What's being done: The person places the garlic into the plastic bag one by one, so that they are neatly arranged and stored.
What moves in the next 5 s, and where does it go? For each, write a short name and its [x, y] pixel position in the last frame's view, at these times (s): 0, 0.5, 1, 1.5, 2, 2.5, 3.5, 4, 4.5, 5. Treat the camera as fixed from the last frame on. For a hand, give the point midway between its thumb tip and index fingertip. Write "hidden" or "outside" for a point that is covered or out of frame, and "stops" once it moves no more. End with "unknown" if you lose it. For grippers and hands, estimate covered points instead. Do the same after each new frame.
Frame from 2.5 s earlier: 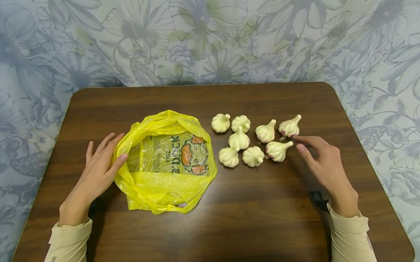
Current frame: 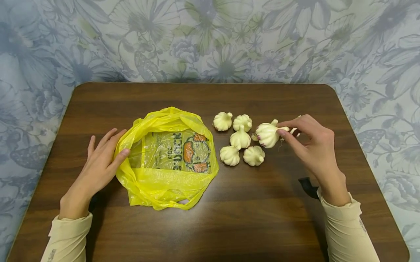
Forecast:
white garlic bulb: [268, 135] [251, 132] [234, 132] [210, 130] [186, 136] [173, 141] [157, 141] [152, 144] stops
left hand: [126, 141] [125, 140] [125, 140] [126, 141] [126, 144] [127, 146] stops
right hand: [280, 129] [262, 125] [242, 125] [215, 124] [189, 130] [174, 135] [158, 137] [153, 140] [158, 135] [167, 138]

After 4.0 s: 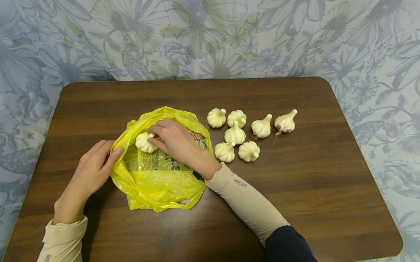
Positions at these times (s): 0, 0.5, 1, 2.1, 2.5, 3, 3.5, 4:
right hand: [146, 137] [150, 132] [160, 135] [188, 133] [206, 124] [231, 109] [273, 97] [293, 95]

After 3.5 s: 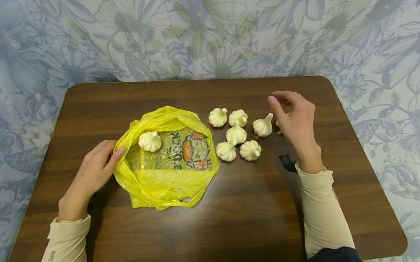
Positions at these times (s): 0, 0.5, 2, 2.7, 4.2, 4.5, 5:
white garlic bulb: [286, 122] [286, 122] [286, 119] [296, 108] [254, 107] [240, 110] [219, 118]
right hand: [272, 95] [293, 93] [296, 109] [310, 96] [265, 96] [249, 100] [225, 108]

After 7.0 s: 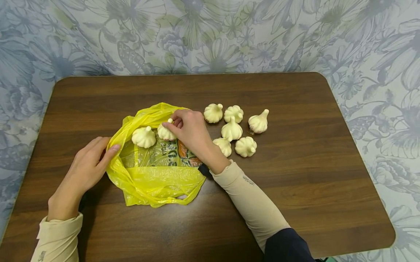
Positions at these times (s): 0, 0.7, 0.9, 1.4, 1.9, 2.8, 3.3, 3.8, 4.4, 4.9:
right hand: [165, 124] [166, 121] [169, 118] [179, 116] [189, 114] [259, 98] [270, 100] [270, 111] [269, 116] [273, 109]

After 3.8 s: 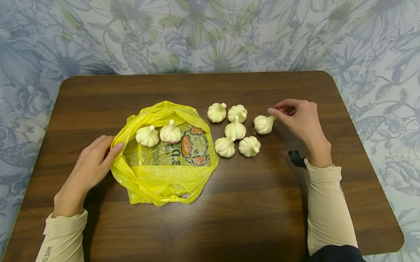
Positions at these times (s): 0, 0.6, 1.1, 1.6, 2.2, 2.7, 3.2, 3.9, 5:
white garlic bulb: [264, 124] [263, 123] [264, 116] [254, 113] [234, 114] [209, 122] [194, 123] [190, 129] [191, 129]
right hand: [273, 110] [273, 114] [276, 107] [267, 104] [244, 103] [216, 112] [199, 115] [193, 120] [213, 114]

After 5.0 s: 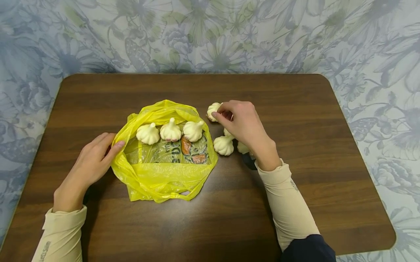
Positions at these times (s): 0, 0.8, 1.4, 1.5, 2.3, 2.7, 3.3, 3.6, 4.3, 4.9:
white garlic bulb: [243, 148] [243, 148] [243, 148] [243, 148] [243, 148] [246, 147] [254, 140] [257, 139] [254, 136] [237, 131]
right hand: [215, 116] [245, 114] [267, 119] [267, 120] [254, 148] [249, 150] [264, 136] [269, 132] [267, 126] [249, 120]

